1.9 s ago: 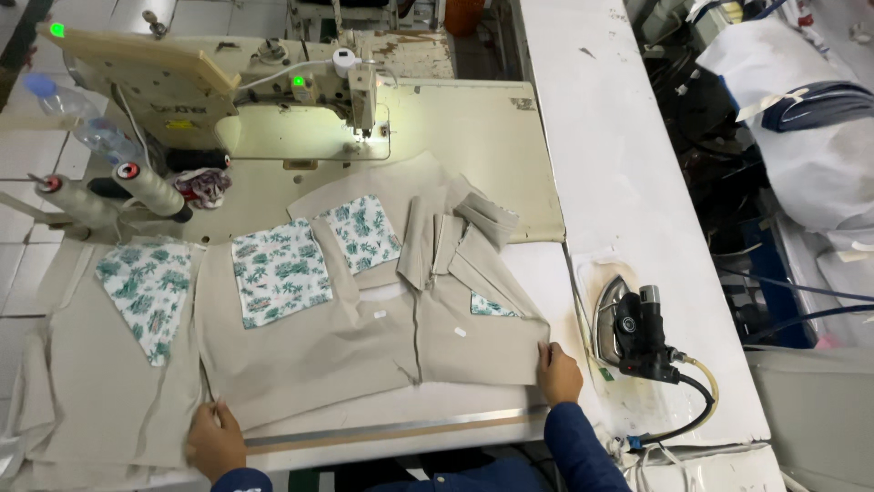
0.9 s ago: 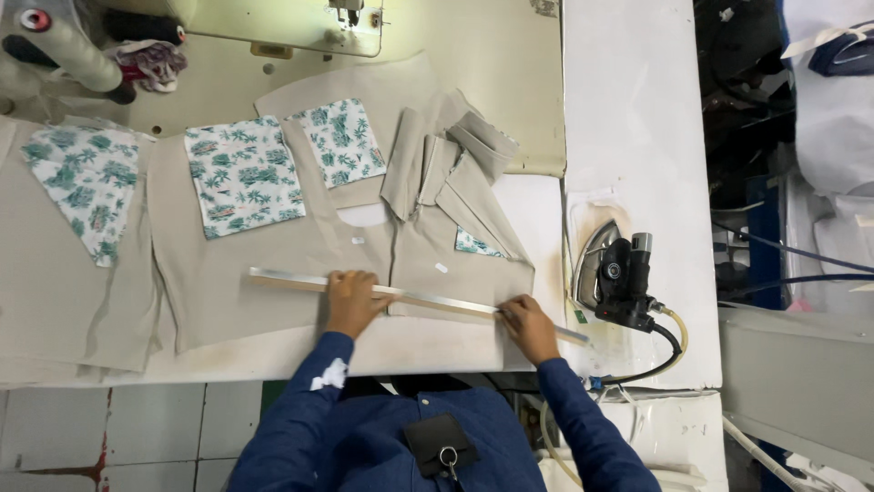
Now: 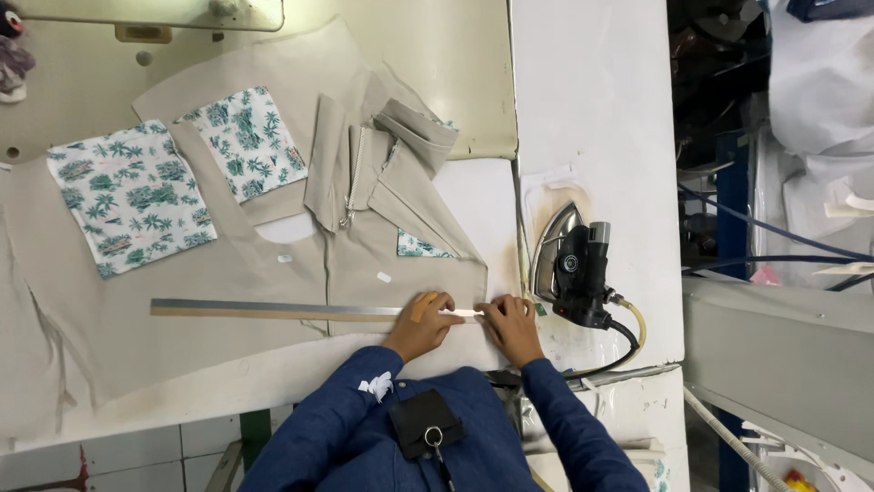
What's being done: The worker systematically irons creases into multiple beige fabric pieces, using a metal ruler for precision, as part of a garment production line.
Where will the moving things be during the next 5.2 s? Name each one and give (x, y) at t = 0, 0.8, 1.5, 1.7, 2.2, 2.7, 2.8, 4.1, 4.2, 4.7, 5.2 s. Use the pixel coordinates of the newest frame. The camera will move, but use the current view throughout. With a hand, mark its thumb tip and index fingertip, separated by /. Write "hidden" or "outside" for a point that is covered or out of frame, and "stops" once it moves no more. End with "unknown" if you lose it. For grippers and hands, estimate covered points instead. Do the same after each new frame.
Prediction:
black steam iron: (574, 268) (519, 346) (413, 354) (410, 354) (337, 360) (298, 360) (277, 366) (144, 392) (148, 392) (202, 390) (168, 398)
long metal ruler: (324, 312) (326, 310) (333, 315) (331, 313) (325, 316) (334, 313) (327, 315) (268, 335) (272, 334) (260, 335) (222, 342)
left hand: (453, 331)/(457, 331) (455, 326)/(459, 328) (356, 332)/(345, 335) (329, 343)/(333, 335) (315, 326)/(306, 324) (272, 345)/(261, 350) (262, 349)/(250, 352) (125, 389)/(116, 389) (153, 371)/(146, 368) (138, 370)/(137, 365) (129, 390)/(126, 381)
right hand: (482, 329)/(480, 315) (504, 363)/(526, 360) (397, 372)/(422, 363) (399, 372)/(425, 368) (326, 372)/(357, 362) (293, 390)/(327, 374) (276, 397)/(312, 379) (165, 418)/(207, 385) (167, 419)/(212, 385) (222, 409)/(258, 383) (202, 428)/(235, 395)

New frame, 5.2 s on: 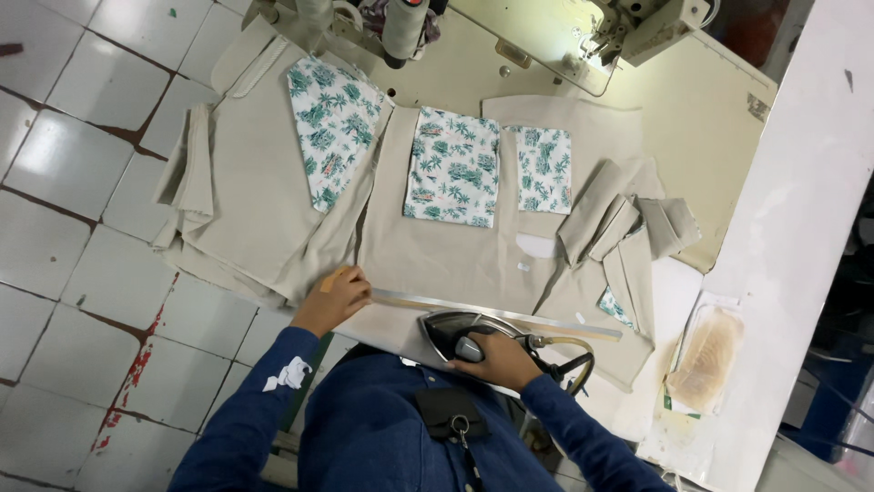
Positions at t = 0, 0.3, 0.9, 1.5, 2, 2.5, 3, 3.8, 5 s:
black steam iron: (471, 343) (422, 327) (444, 343) (405, 327) (390, 315) (530, 365) (707, 402) (711, 395) (711, 395)
long metal ruler: (478, 312) (474, 310) (477, 308) (476, 312) (473, 309) (484, 312) (531, 339) (543, 369) (543, 369)
beige shorts piece with leaf-print pockets: (520, 268) (520, 268) (520, 268) (520, 268) (520, 268) (520, 268) (520, 268) (524, 245) (578, 289)
left hand: (373, 309)/(369, 300) (370, 304)/(361, 304) (362, 304)/(353, 303) (367, 294)/(355, 298) (263, 303)/(246, 286) (476, 294)/(485, 284) (531, 354)/(533, 351) (379, 220)/(389, 210) (640, 266)/(641, 243)
right hand: (451, 372)/(470, 358) (393, 360)/(419, 343) (419, 376)/(442, 359) (372, 359)/(403, 348) (349, 335)/(379, 326) (521, 355)/(527, 350) (742, 373)/(712, 397) (460, 225)/(460, 233) (575, 371)/(574, 355)

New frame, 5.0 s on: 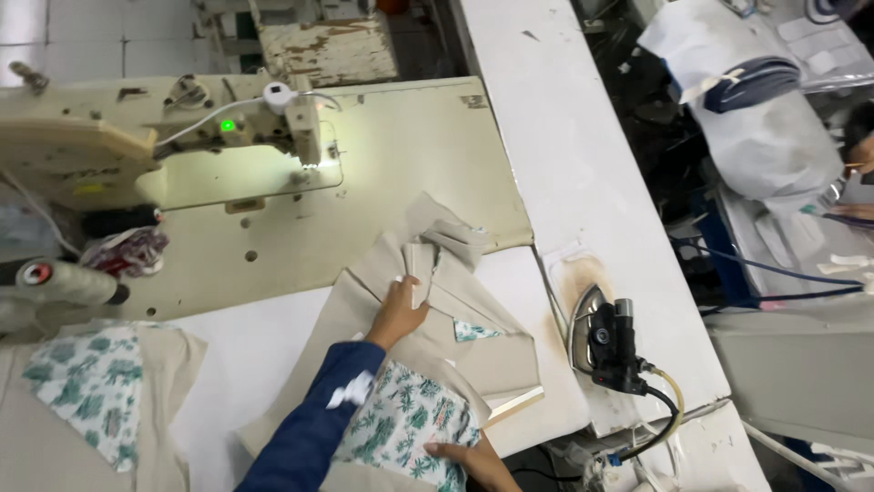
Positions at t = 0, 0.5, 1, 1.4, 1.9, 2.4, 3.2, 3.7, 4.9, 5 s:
long metal ruler: (508, 406) (508, 406) (508, 406) (508, 406) (508, 406) (508, 406) (383, 488) (359, 464) (408, 404) (410, 404)
beige shorts piece with leaf-print pockets: (410, 355) (441, 286) (411, 406) (339, 326) (347, 326) (342, 323) (357, 362) stops
left hand: (434, 305)/(426, 284) (327, 266)/(308, 249) outside (268, 347)/(223, 339) (181, 427)/(179, 428) (164, 401)/(163, 404) (308, 458)/(276, 451) (347, 452)/(330, 450) (512, 396)/(516, 398) (513, 398)/(516, 399)
right hand: (426, 447)/(444, 416) (564, 357)/(564, 353) (551, 309)/(543, 291) (458, 287)/(474, 256) (498, 335)/(517, 324) (496, 321)/(507, 323) (477, 424)/(470, 403) (426, 428)/(416, 417) (546, 394)/(529, 381) (566, 369)/(559, 351)

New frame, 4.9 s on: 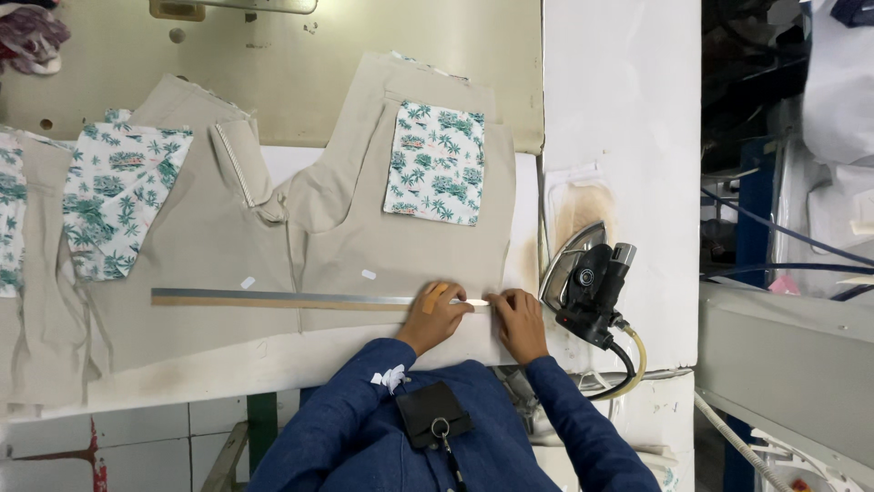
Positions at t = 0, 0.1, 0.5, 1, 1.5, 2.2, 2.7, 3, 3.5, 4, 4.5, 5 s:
black steam iron: (587, 284) (587, 284) (587, 292) (523, 342) (465, 345) (392, 345) (342, 341) (328, 339) (324, 346) (287, 351) (242, 354) (191, 369)
long metal ruler: (336, 302) (337, 303) (338, 303) (337, 304) (337, 303) (342, 310) (337, 309) (332, 309) (259, 321) stops
left hand: (464, 317)/(467, 320) (464, 319)/(467, 321) (465, 318)/(468, 321) (462, 322)/(465, 323) (391, 323)/(381, 320) (317, 328)/(308, 328) (308, 312)/(303, 315) (273, 322)/(265, 317) (187, 360)/(179, 334) (244, 336)/(232, 338) (196, 345)/(184, 347) (164, 351)/(152, 353)
right hand: (502, 323)/(488, 306) (531, 303)/(529, 283) (629, 253)/(603, 275) (505, 349)/(521, 355) (449, 365)/(463, 354) (367, 373)/(391, 359) (311, 377)/(345, 360) (296, 372)/(332, 357) (294, 372)/(333, 363) (258, 388)/(298, 371) (204, 383)/(255, 365) (152, 406)/(208, 381)

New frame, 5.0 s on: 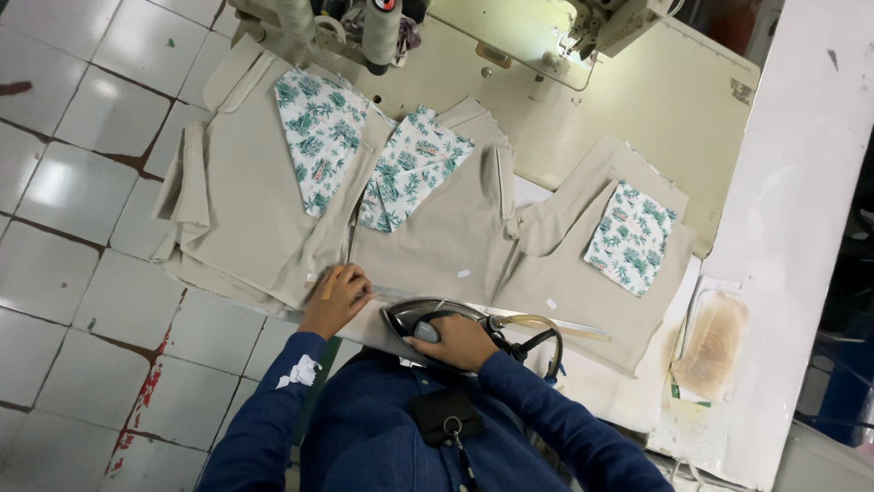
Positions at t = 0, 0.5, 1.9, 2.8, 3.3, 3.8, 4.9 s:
black steam iron: (433, 329) (410, 320) (597, 391) (719, 369) stops
long metal ruler: (459, 306) (457, 307) (457, 310) (484, 355) stops
left hand: (376, 302)/(364, 300) (353, 293)/(343, 294) (475, 313)/(474, 308) (498, 367)/(504, 348) (459, 300)/(451, 282) (462, 301)/(452, 283) (458, 298)/(446, 279)
right hand: (404, 347)/(429, 343) (381, 348)/(406, 336) (615, 375)/(608, 401) (557, 323)/(556, 318) (535, 315)/(539, 307) (533, 315)/(539, 310) (455, 290)/(461, 282)

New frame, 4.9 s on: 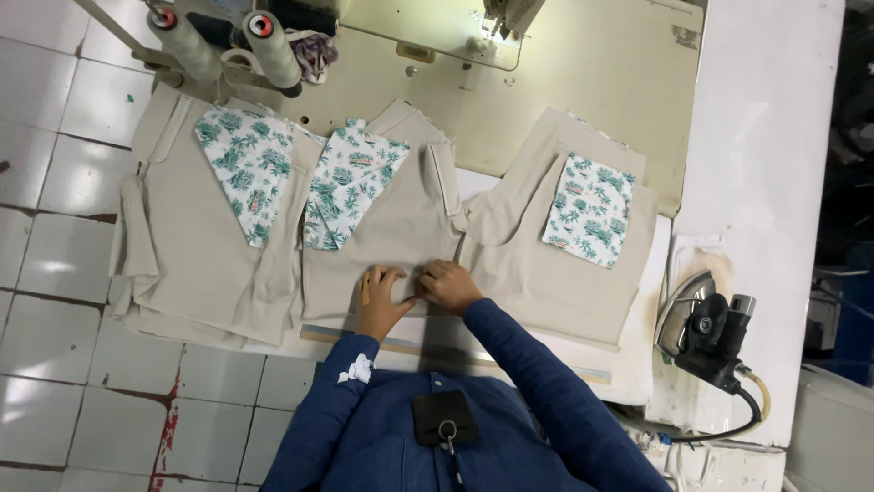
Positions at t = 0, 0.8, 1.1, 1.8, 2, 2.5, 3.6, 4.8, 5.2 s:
black steam iron: (703, 329) (703, 329) (703, 329) (703, 329) (703, 329) (703, 329) (703, 329) (594, 231) (623, 308)
beige shorts piece with leaf-print pockets: (460, 250) (460, 250) (460, 250) (465, 252) (464, 254) (466, 212) (457, 271) (438, 266) (436, 263)
left hand: (420, 303)/(405, 286) (424, 303)/(404, 280) (405, 191)/(408, 175) (421, 139)/(414, 119) (415, 140)/(408, 123) (345, 120)/(325, 123) (472, 297)/(476, 281) (420, 348)/(400, 354) (427, 341)/(403, 344)
right hand: (417, 296)/(421, 286) (437, 285)/(436, 282) (442, 244)/(437, 235) (588, 195)/(604, 175) (591, 178)/(597, 173) (597, 184)/(595, 192) (596, 312)/(607, 301) (601, 194)/(614, 219) (626, 294)/(633, 291)

